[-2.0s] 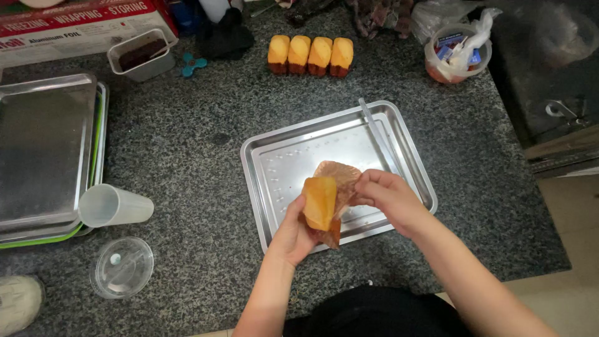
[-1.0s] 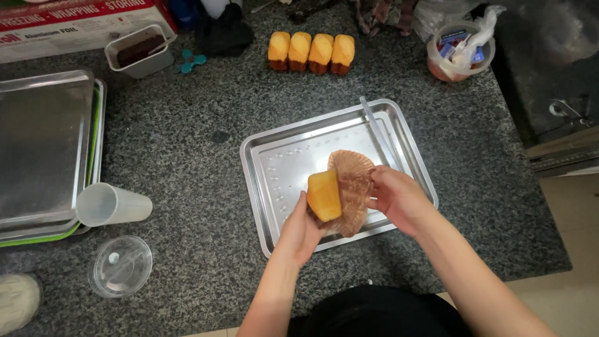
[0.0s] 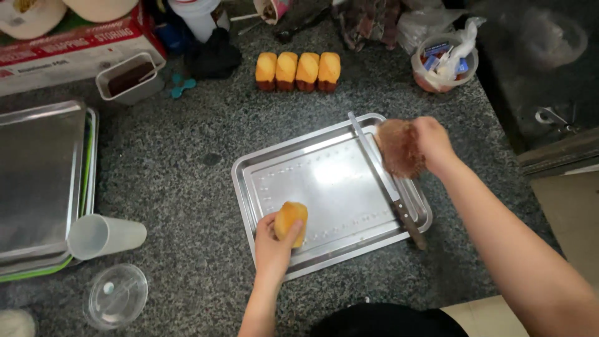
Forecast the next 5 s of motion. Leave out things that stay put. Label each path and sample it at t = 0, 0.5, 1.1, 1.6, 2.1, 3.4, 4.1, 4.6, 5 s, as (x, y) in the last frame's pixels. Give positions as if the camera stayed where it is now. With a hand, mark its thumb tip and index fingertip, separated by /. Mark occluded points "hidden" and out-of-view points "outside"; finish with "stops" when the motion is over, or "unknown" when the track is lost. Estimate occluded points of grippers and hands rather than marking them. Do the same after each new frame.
small yellow loaf cake: (291, 223) (285, 214) (285, 200) (280, 191) stops
brown paper cake liner: (400, 148) (386, 148) stops
long serrated knife: (386, 184) (386, 184) (355, 204) (332, 219) (337, 222) (322, 213) (330, 218) stops
left hand: (298, 222)/(280, 214) (299, 221)/(275, 205) (301, 215)/(272, 188) (293, 198)/(269, 183) stops
right hand: (419, 124)/(417, 133) (407, 142)/(407, 137) (369, 227)/(364, 207) (364, 242)/(355, 226) (373, 245)/(363, 230) (358, 233)/(347, 220) (365, 239)/(356, 226) stops

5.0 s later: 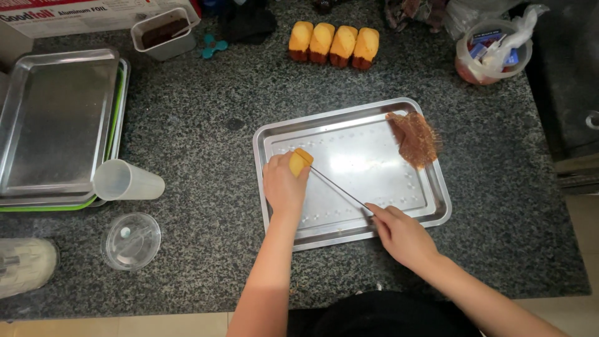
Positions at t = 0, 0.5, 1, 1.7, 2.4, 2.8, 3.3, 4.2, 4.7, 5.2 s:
long serrated knife: (348, 193) (348, 193) (363, 200) (354, 204) (338, 194) (338, 195) (347, 203) (361, 214) (351, 207) (346, 208)
left hand: (308, 171)/(291, 155) (308, 172)/(291, 155) (312, 174)/(284, 153) (303, 174)/(289, 157) (304, 179)/(289, 161) (304, 178)/(291, 160) (305, 179)/(290, 161) (304, 181)/(282, 159) (302, 183)/(284, 164) (299, 182)/(286, 165)
right hand: (377, 221)/(368, 208) (377, 220)/(367, 207) (393, 232)/(385, 217) (385, 239)/(374, 217) (358, 214)/(349, 202) (364, 220)/(355, 208) (370, 228)/(362, 215) (389, 244)/(381, 229) (378, 240)/(371, 223) (378, 239)/(369, 223)

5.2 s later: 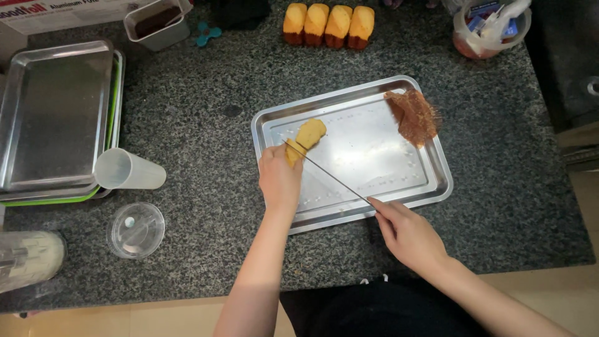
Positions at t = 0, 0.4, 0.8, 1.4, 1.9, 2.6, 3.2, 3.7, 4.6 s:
long serrated knife: (346, 185) (330, 176) (343, 185) (340, 183) (363, 195) (343, 189) (339, 187) stops
right hand: (379, 214)/(369, 199) (350, 195)/(341, 184) (371, 210)/(361, 197) (365, 206)/(356, 194) (402, 227)/(393, 208) (382, 225)/(365, 199) (377, 223)/(359, 196) (381, 219)/(359, 197) (371, 217)/(357, 194)

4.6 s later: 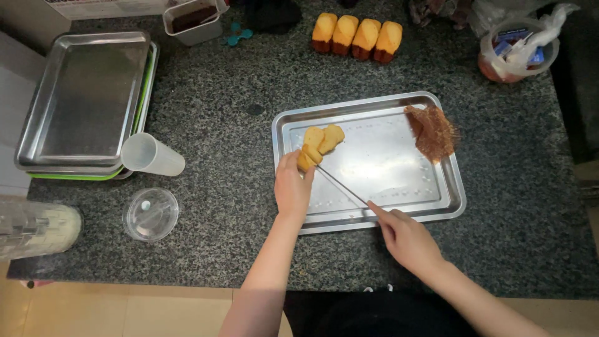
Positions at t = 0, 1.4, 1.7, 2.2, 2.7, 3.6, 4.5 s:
small yellow loaf cake: (306, 160) (303, 163) (304, 162) (301, 166) (304, 172) (314, 169) (314, 167)
long serrated knife: (352, 192) (337, 192) (346, 197) (358, 204) (365, 207) (366, 204) (360, 198)
yellow cake slice: (313, 154) (313, 154) (313, 154) (313, 154) (328, 151) (325, 143) (325, 143)
yellow cake slice: hidden hidden hidden (310, 159) (313, 153) (313, 140) (313, 140)
left hand: (310, 168)/(299, 150) (308, 173)/(296, 159) (308, 172)/(296, 158) (306, 172)/(294, 157) (308, 172)/(291, 162) (318, 180)/(306, 163) (317, 178)/(306, 161)
right hand: (381, 225)/(369, 202) (366, 222)/(348, 200) (379, 228)/(363, 209) (392, 240)/(378, 214) (394, 241)/(382, 217) (400, 241)/(387, 221) (392, 230)/(377, 210)

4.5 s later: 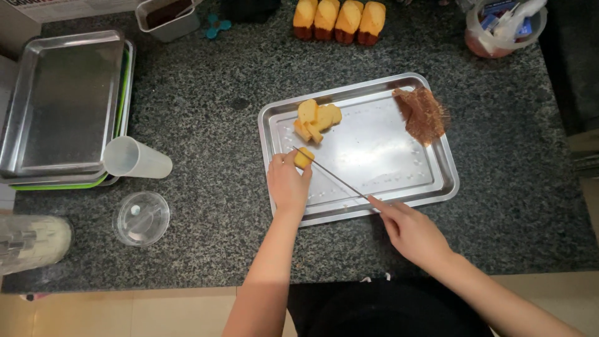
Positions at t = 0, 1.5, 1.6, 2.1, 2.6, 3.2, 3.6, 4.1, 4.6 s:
long serrated knife: (351, 187) (354, 192) (351, 191) (355, 193) (356, 194) (345, 188) (349, 190) (373, 200) (391, 175)
left hand: (307, 169)/(295, 153) (303, 168)/(292, 155) (303, 169)/(291, 156) (302, 170)/(291, 157) (302, 174)/(288, 159) (302, 172)/(290, 161) (302, 174)/(292, 162) (308, 173)/(295, 161) (307, 172)/(315, 148)
right hand: (385, 217)/(369, 198) (392, 225)/(375, 200) (387, 222)/(371, 199) (390, 225)/(377, 208) (394, 228)/(379, 208) (383, 218)/(367, 201) (382, 217)/(367, 201) (416, 237)/(400, 211) (421, 216)/(413, 193)

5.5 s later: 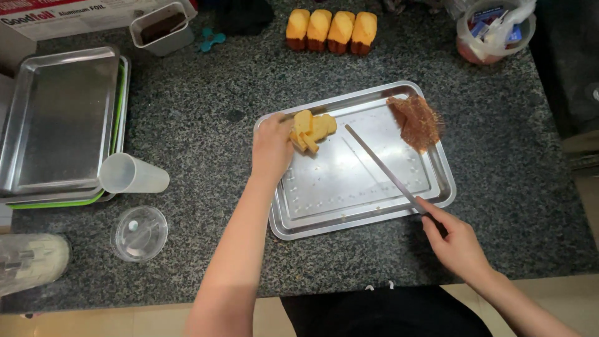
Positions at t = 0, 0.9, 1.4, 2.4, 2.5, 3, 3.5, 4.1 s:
small yellow loaf cake: (286, 122) (274, 134) stops
long serrated knife: (396, 182) (354, 193) (347, 194) (344, 192) (348, 195) (357, 199) (354, 201) (343, 199)
yellow cake slice: (298, 140) (293, 165) stops
left hand: (293, 134)/(298, 122) (299, 178)/(277, 163) (303, 176)/(285, 160) (303, 176)/(286, 160) (302, 175)/(286, 161) (302, 175)/(286, 161) (301, 176)/(284, 162) (300, 179)/(283, 165)
right hand: (426, 223)/(418, 200) (387, 223)/(374, 206) (383, 224)/(367, 204) (381, 222)/(365, 204) (384, 223)/(369, 207) (395, 230)/(380, 213) (394, 236)/(377, 209) (381, 228)/(363, 209)

